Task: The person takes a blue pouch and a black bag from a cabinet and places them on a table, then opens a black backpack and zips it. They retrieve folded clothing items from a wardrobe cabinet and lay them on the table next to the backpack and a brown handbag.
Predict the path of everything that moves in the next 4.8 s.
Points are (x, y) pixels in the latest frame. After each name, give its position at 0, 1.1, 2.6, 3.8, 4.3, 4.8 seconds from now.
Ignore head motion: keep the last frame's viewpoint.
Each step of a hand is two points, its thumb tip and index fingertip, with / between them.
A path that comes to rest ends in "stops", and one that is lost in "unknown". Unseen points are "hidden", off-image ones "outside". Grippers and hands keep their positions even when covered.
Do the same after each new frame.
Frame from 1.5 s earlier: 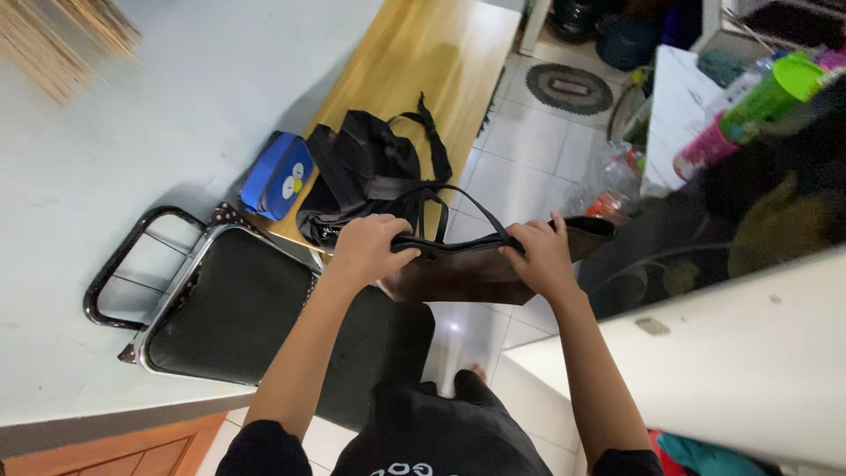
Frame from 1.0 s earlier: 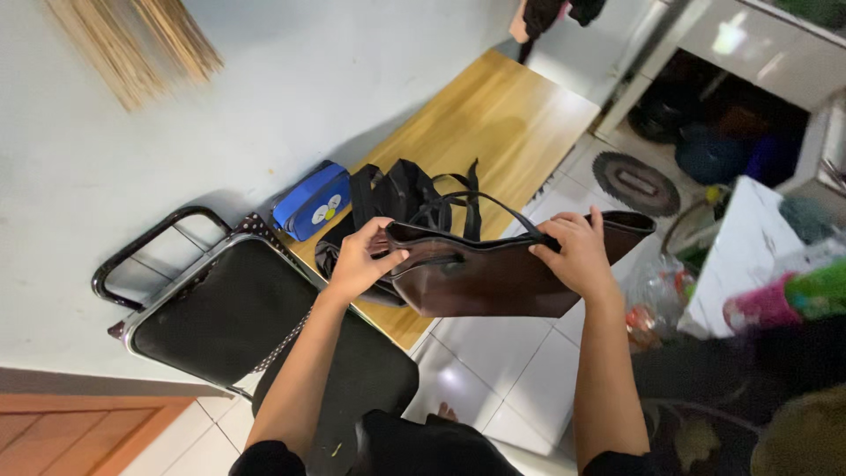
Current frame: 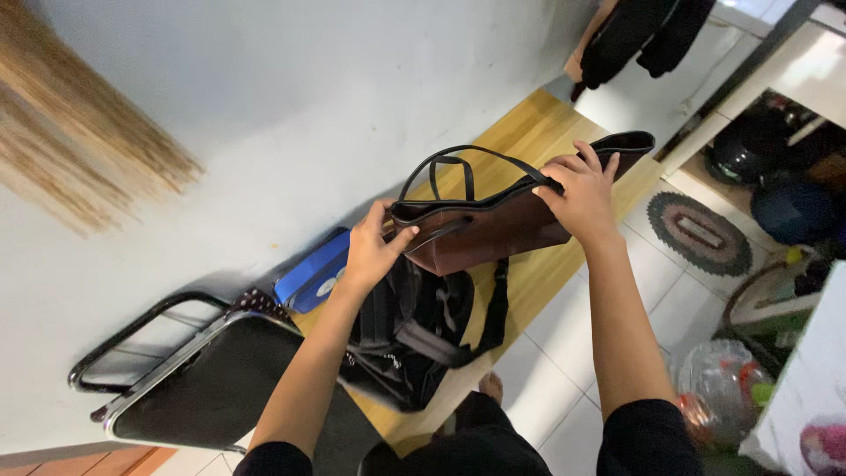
brown leather handbag: (500, 218) (512, 99) (532, 118) hidden hidden hidden
left hand: (416, 228)/(397, 206) (469, 143)/(451, 132) (436, 266)/(393, 258) outside outside outside
right hand: (536, 193)/(542, 178) (521, 98)/(518, 88) (430, 247)/(403, 218) outside outside outside

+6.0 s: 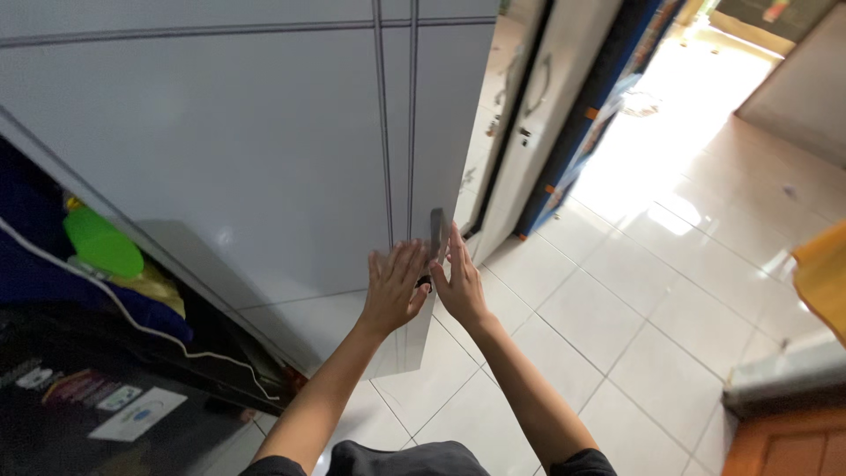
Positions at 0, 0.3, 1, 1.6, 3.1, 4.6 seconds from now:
grey wardrobe door: (284, 178) (274, 163) (233, 126) (226, 114) (344, 273) hidden
left hand: (426, 286)/(422, 249) (411, 249)/(408, 211) (372, 209)/(384, 171) (373, 198)/(381, 164) (558, 457)/(585, 412) outside
right hand: (434, 263)/(456, 222) (429, 230)/(439, 194) (395, 206)/(400, 171) (388, 201)/(395, 164) (567, 465)/(617, 457) outside

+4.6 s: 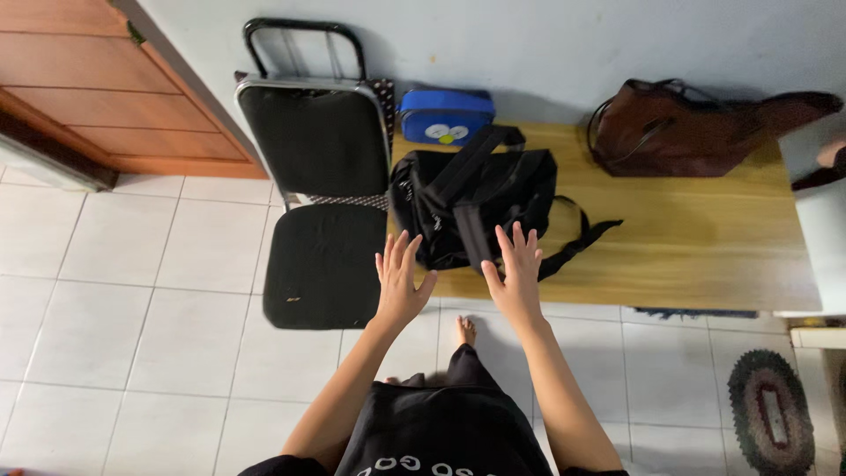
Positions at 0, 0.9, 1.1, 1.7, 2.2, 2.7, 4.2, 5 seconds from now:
black backpack: (473, 205) (475, 207) (475, 205) (502, 163) (511, 135) (499, 145) (532, 124) (521, 128)
left hand: (433, 274)/(418, 237) (448, 217)/(428, 189) (445, 210)/(426, 180) (476, 121)/(451, 63) (515, 60)/(492, 35) (509, 53)/(491, 38) (522, 28)/outside (524, 41)/(514, 42)
right hand: (484, 263)/(497, 229) (494, 204)/(487, 178) (498, 181)/(491, 172) (574, 72)/(567, 72) (595, 40)/(581, 40) (557, 118)/(620, 41) (634, 39)/(612, 42) (629, 48)/(638, 34)

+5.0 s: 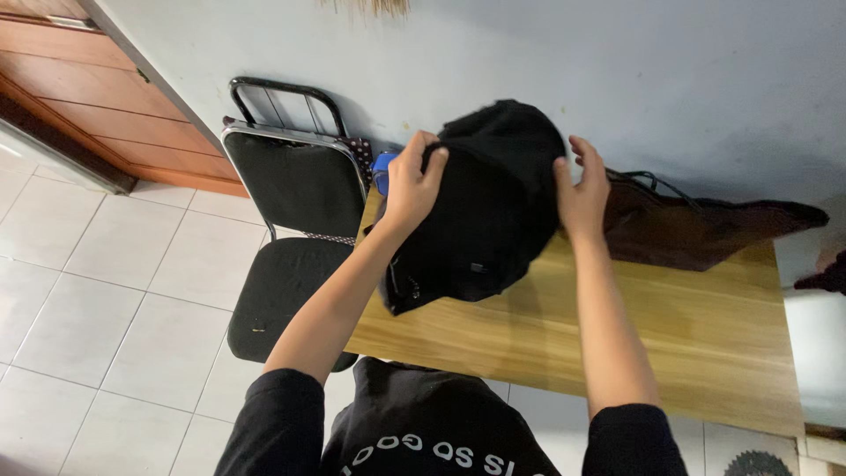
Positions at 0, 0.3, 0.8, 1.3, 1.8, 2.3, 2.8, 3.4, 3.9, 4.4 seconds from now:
black backpack: (473, 209) (449, 199) (441, 198) (455, 204) (452, 204) (455, 214) (433, 238) (445, 241) (443, 224) (471, 229)
left hand: (444, 148)/(437, 146) (441, 144)/(437, 148) (384, 122)/(387, 133) (460, 174)/(459, 167) (374, 198)/(374, 187) (377, 208)/(382, 223) (406, 175)/(412, 188) (415, 206)/(406, 190) (390, 208)/(383, 196) (464, 168)/(452, 152)
right hand: (560, 160)/(573, 146) (495, 250)/(511, 247) (513, 247)/(511, 240) (507, 195)/(541, 153) (497, 143)/(501, 141) (498, 166)/(500, 160) (422, 198)/(422, 171) (425, 171)/(435, 174) (549, 131)/(546, 136) (474, 125)/(476, 136)

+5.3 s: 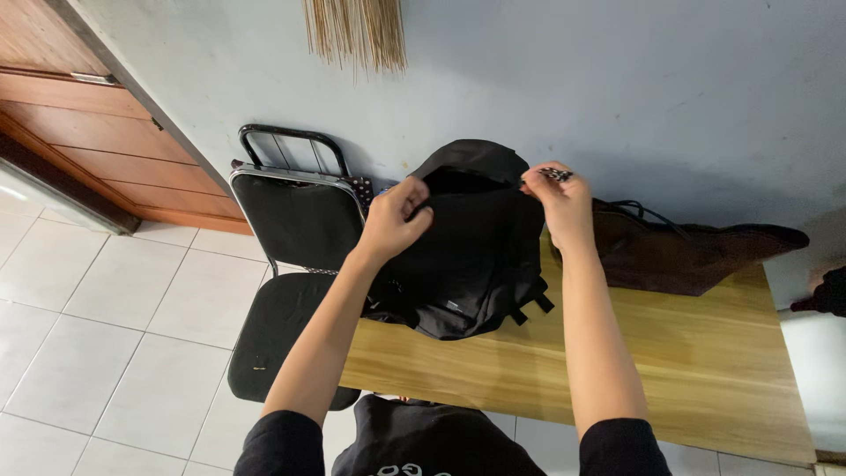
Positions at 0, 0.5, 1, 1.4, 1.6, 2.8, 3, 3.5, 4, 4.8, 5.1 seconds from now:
black backpack: (465, 245) (467, 248) (469, 250) (466, 255) (469, 256) (500, 218) (502, 225) (491, 237) (490, 264) (501, 260) (502, 251)
left hand: (431, 211)/(422, 198) (478, 182)/(465, 188) (448, 162)/(444, 161) (471, 232)/(471, 224) (475, 283)/(482, 271) (496, 299)/(478, 274) (489, 306)/(476, 289) (477, 308)/(474, 298) (489, 321)/(480, 310) (488, 294)/(478, 297) (483, 311)/(475, 308)
right hand: (529, 172)/(525, 177) (528, 179)/(524, 186) (559, 230)/(555, 235) (545, 248)/(546, 247) (518, 225)/(558, 189) (590, 184)/(587, 185) (588, 177)/(591, 173) (466, 264)/(468, 264) (487, 236)/(494, 231) (504, 244)/(517, 234) (526, 227)/(530, 233)

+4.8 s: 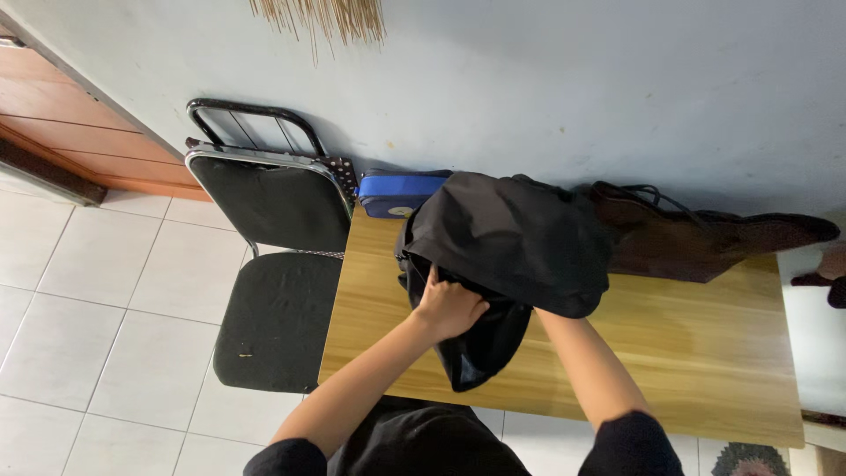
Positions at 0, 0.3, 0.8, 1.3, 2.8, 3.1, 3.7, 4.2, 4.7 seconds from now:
black backpack: (500, 262) (501, 255) (505, 239) (510, 258) (515, 244) (514, 238) (515, 235) (527, 250) (519, 256)
left hand: (485, 305)/(473, 304) (479, 322)/(470, 314) (507, 328)/(504, 299) (444, 269)/(414, 245) (452, 269)/(443, 265) (427, 268)/(421, 268) (421, 268)/(413, 259) (469, 260)/(469, 208) (442, 248)/(434, 208)
right hand: (504, 244)/(518, 228) (531, 233)/(533, 231) (512, 218)/(525, 192) (618, 305)/(596, 280) (470, 283)/(492, 259) (492, 199)/(507, 236) (495, 200)/(502, 227) (538, 296)/(541, 295) (569, 281)/(575, 269)

